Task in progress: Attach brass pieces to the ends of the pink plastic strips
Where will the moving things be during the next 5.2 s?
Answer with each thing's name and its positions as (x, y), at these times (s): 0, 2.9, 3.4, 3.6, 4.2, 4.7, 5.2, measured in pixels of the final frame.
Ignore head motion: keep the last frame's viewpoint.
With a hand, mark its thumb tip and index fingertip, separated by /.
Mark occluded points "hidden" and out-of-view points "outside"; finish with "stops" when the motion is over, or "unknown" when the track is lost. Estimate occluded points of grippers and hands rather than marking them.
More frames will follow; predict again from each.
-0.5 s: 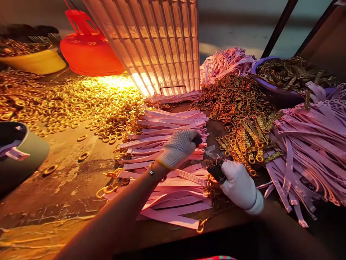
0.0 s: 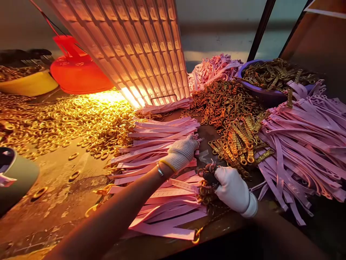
bunch of brass pieces: (208, 171) hidden hidden hidden (193, 161) (191, 159) (186, 168)
pink strip with brass clasp: hidden (128, 185) (126, 191) (128, 189) (134, 182) (126, 186) (135, 184)
left hand: (197, 144)/(196, 147) (177, 182)/(182, 170) (183, 171)/(182, 175) unknown
right hand: (215, 179)/(208, 177) (207, 148)/(207, 148) (198, 163)/(191, 153) unknown

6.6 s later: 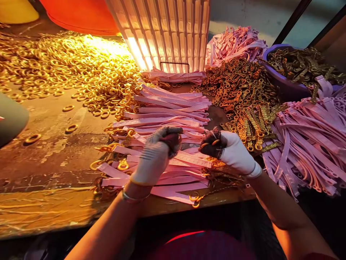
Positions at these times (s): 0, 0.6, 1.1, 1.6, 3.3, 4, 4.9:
bunch of brass pieces: (212, 140) (195, 142) (195, 148) (193, 148) (212, 137) (196, 149) (199, 154)
pink strip with brass clasp: hidden hidden hidden hidden (165, 128) (145, 141) (149, 143)
right hand: (199, 150)/(201, 149) (201, 145)/(196, 142) (202, 158)/(191, 155) (199, 151)/(197, 150) (209, 143)/(201, 135) (201, 157)/(195, 154) (199, 161)/(200, 161)

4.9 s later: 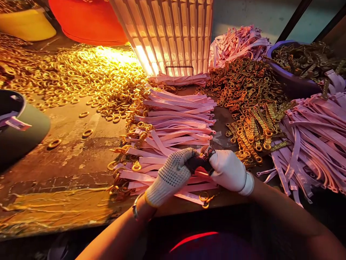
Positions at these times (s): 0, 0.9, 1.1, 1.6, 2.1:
bunch of brass pieces: (207, 155) hidden hidden (233, 144) (220, 163)
pink strip with brass clasp: (160, 144) (176, 155) stops
left hand: (201, 158)/(201, 163) (163, 185)/(170, 169) (189, 206)/(198, 198) (194, 201)/(200, 199) (214, 172)/(212, 177)

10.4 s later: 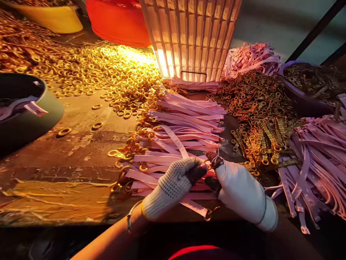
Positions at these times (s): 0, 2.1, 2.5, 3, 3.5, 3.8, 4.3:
bunch of brass pieces: (214, 162) (216, 164) (223, 167) (224, 179) (233, 163) (231, 156) (218, 163)
pink strip with brass clasp: (177, 143) (171, 149) (171, 149) (171, 149) hidden hidden hidden
pink strip with brass clasp: hidden hidden hidden hidden (185, 134) (192, 133) (184, 141)
right hand: (223, 176)/(212, 166) (218, 166)/(211, 162) (227, 165)/(227, 171) (222, 186)/(224, 183) (239, 173)/(231, 167) (241, 173)/(228, 156) (223, 171)/(217, 169)

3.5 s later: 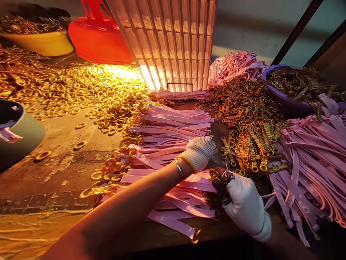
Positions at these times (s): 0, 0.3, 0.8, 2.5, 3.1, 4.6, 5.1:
bunch of brass pieces: (218, 176) (215, 168) (204, 175) (213, 161) (205, 166) (210, 159) (220, 156)
pink strip with brass clasp: (170, 147) (171, 148) (165, 156) hidden hidden hidden hidden
pink strip with brass clasp: hidden hidden hidden (151, 158) (149, 165) (152, 159) (155, 161)
left hand: (213, 146)/(216, 148) (197, 161)/(197, 168) (197, 185)/(198, 191) (163, 173)/(172, 168) (184, 176)/(192, 163) (207, 163)/(210, 157) (197, 165)/(198, 169)
right hand: (224, 186)/(217, 180) (227, 186)/(212, 169) (210, 184)/(204, 183) (218, 164)/(213, 163) (204, 177)/(194, 165) (214, 169)/(217, 169) (221, 162)/(218, 157)

